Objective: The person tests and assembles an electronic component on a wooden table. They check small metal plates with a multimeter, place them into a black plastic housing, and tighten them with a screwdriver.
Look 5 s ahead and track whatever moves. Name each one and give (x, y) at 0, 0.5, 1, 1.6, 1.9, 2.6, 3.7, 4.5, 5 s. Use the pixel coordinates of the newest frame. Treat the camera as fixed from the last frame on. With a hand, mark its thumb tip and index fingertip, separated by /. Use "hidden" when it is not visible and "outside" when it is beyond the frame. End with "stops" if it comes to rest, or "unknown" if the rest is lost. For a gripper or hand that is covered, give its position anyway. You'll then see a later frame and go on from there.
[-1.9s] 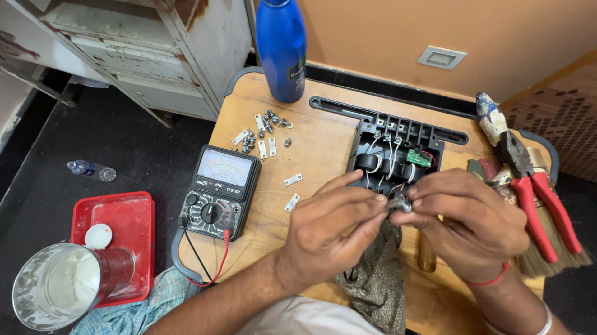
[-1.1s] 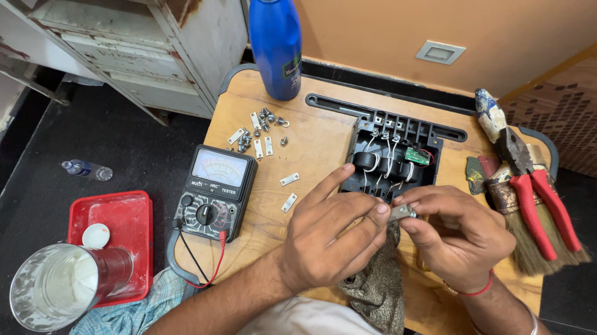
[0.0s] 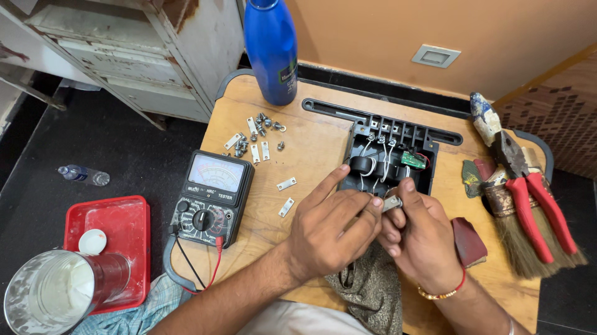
small metal plate with screw: (392, 203) (390, 201) (387, 198) (387, 198) (385, 195) (365, 185) (384, 185) (379, 186) (375, 195)
left hand: (377, 211)/(375, 205) (377, 210)/(375, 202) (376, 207)/(373, 202) (376, 207)/(372, 200) (372, 203)/(369, 198) (362, 197)/(363, 197) (361, 193)/(369, 181) (370, 197)/(364, 193) (369, 205)/(363, 203)
right hand: (416, 181)/(401, 213) (418, 178)/(390, 199) (416, 188)/(388, 203) (420, 194)/(387, 197) (399, 208)/(388, 197) (376, 196)/(387, 173) (386, 199)/(412, 176) (382, 192)/(396, 187) (382, 199)/(385, 193)

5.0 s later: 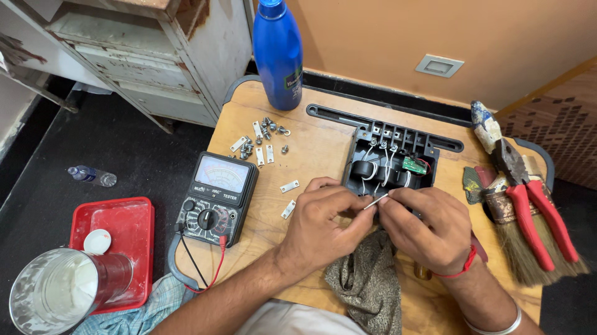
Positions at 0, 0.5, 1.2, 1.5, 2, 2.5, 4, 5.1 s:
small metal plate with screw: (376, 201) (370, 206) (372, 212) (370, 205) (365, 191) hidden hidden hidden
left hand: (370, 210)/(365, 208) (366, 216)/(357, 216) (362, 215)/(368, 214) (361, 211)/(367, 207) (347, 226)/(344, 199) (345, 229)/(341, 204) (359, 186)/(365, 187) (366, 207)/(363, 192)
right hand: (383, 205)/(385, 198) (376, 213)/(382, 208) (377, 220)/(382, 208) (378, 214)/(380, 200) (377, 193)/(370, 183) (379, 190)/(372, 181) (396, 209)/(398, 202) (389, 216)/(390, 210)

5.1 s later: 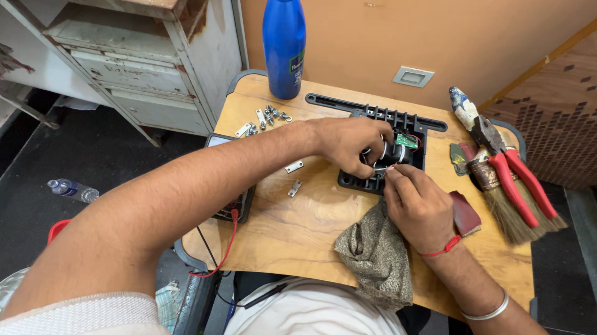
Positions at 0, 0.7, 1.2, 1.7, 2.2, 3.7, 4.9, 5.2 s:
left hand: (366, 177)/(362, 165) (377, 151)/(387, 140) (371, 143)/(377, 140) (371, 139)/(377, 136) (371, 136)/(378, 127) (373, 153)/(374, 139) (360, 165)/(353, 161) (360, 161)/(355, 161)
right hand: (389, 179)/(390, 170) (391, 178)/(391, 169) (384, 171)/(369, 157) (376, 167)/(370, 165) (372, 162)/(369, 147) (364, 160)/(389, 147) (369, 167)/(382, 160) (376, 164)/(387, 158)

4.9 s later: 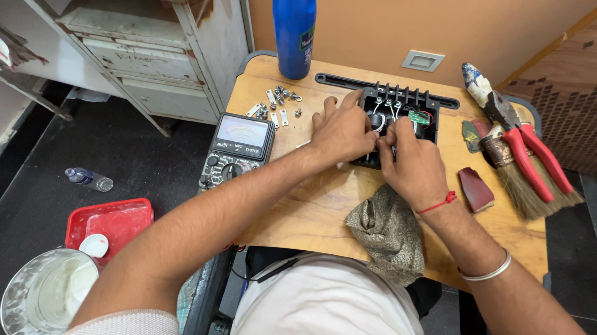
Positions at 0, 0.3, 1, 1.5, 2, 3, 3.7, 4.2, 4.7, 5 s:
right hand: (381, 142)/(395, 134) (388, 139)/(400, 132) (396, 159)/(397, 136) (397, 161)/(397, 136) (402, 156)/(409, 132) (395, 151)/(409, 134) (396, 150)/(405, 138) (396, 151)/(406, 137) stops

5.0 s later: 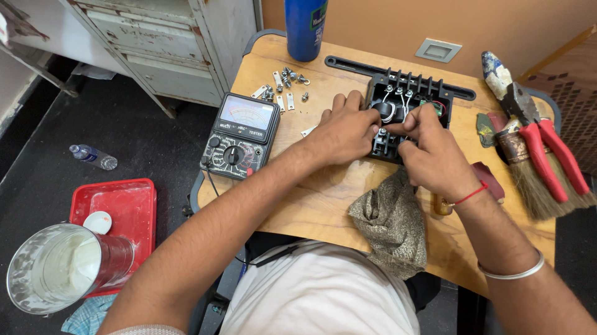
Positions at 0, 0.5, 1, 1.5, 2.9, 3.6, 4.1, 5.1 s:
screwdriver with amber handle: (441, 205) (441, 205) (441, 205) (441, 205) (467, 68) (448, 67) (430, 70) (425, 70)
left hand: (375, 133)/(375, 127) (367, 162)/(371, 130) stops
right hand: (407, 146)/(413, 128) (408, 146)/(411, 126) (429, 109)/(430, 100) (404, 120)/(395, 110) (501, 51)/(509, 38) (475, 42)/(482, 39) (439, 38)/(461, 30) (435, 38)/(443, 19)

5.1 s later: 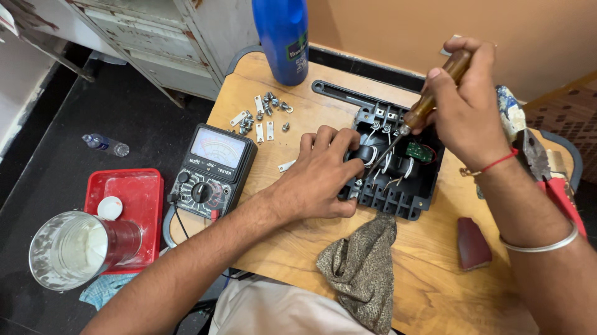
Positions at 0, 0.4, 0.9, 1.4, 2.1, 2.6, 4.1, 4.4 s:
screwdriver with amber handle: (415, 117) (425, 125) (444, 135) (503, 155) (457, 191) (447, 130) (414, 119) (410, 118)
dark red piece of sandpaper: (473, 243) (473, 243) (473, 243) (473, 243) (436, 246) stops
right hand: (437, 72)/(451, 48) (461, 77)/(479, 54) (490, 101)/(510, 82) (497, 92)/(501, 73) (441, 137)/(436, 138) (535, 78)/(508, 101) (430, 81)/(451, 47) (421, 73)/(442, 51)

